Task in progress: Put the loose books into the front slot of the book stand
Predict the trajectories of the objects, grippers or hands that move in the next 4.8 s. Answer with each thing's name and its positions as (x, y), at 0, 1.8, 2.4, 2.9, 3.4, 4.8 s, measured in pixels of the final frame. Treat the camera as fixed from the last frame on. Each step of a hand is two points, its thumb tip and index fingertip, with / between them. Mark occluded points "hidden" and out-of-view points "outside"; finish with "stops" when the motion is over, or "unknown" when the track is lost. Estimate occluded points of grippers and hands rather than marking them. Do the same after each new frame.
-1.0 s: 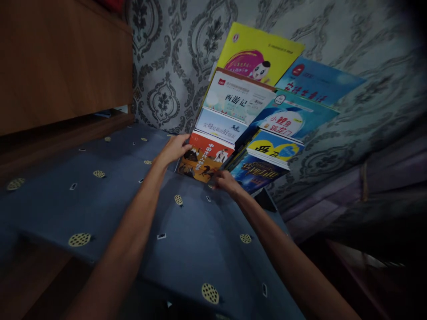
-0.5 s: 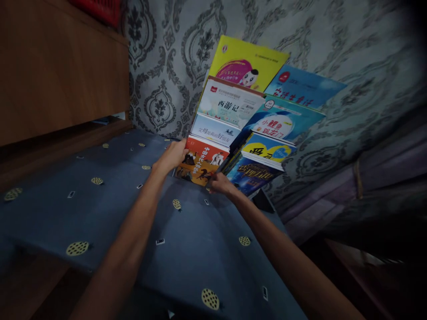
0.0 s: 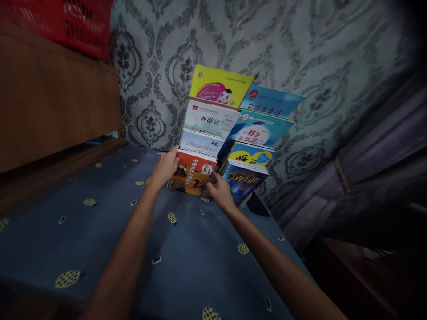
left hand: (177, 158)/(180, 148) (172, 166)/(181, 161) (175, 161)/(182, 147) (176, 161)/(184, 148) (170, 160)/(177, 147) (172, 147)/(182, 146)
right hand: (206, 184)/(204, 173) (203, 179)/(204, 168) (211, 165)/(218, 153) (202, 168)/(204, 166) (205, 171)/(208, 166) (212, 154)/(207, 156)

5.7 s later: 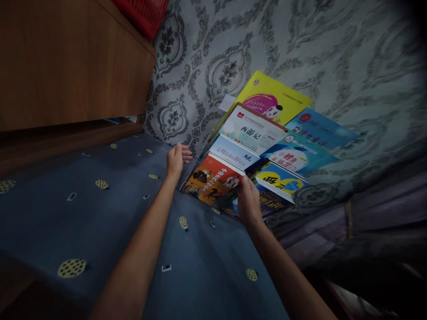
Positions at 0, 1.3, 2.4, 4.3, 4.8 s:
left hand: (179, 140)/(188, 149) (171, 169)/(172, 168) (180, 144)/(187, 146) (193, 131)/(207, 143) (200, 146)/(207, 148)
right hand: (244, 174)/(234, 171) (204, 220)/(200, 221) (206, 222)/(202, 221) unknown

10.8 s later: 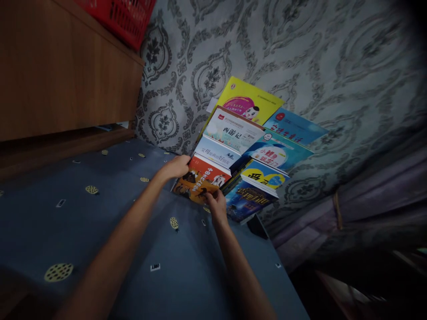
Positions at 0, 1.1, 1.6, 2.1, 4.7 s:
right hand: (207, 192)/(208, 189) (207, 193)/(207, 187) (207, 193)/(206, 189) (208, 193)/(207, 188) (219, 179)/(220, 172)

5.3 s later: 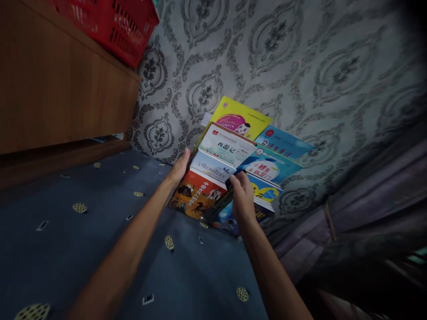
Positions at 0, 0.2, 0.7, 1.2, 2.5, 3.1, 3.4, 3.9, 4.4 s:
right hand: (231, 174)/(237, 168) (230, 173)/(234, 167) (227, 173)/(224, 167) (225, 174)/(223, 169) (219, 175)/(220, 176) (217, 177)/(221, 178) (217, 177)/(219, 178) (222, 180)/(225, 173) (210, 236)/(215, 216)

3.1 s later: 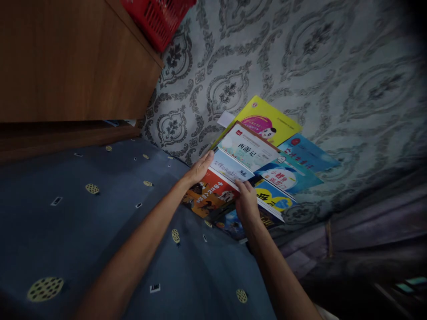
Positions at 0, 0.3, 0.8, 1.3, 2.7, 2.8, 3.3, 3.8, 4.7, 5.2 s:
right hand: (234, 178)/(236, 180) (233, 178)/(234, 179) (238, 182)/(240, 175) (219, 236)/(224, 217) (234, 192)/(236, 183) (232, 192)/(236, 181) (226, 193)/(236, 182) (224, 193)/(236, 182) (276, 258)/(264, 248) (230, 215)/(236, 198)

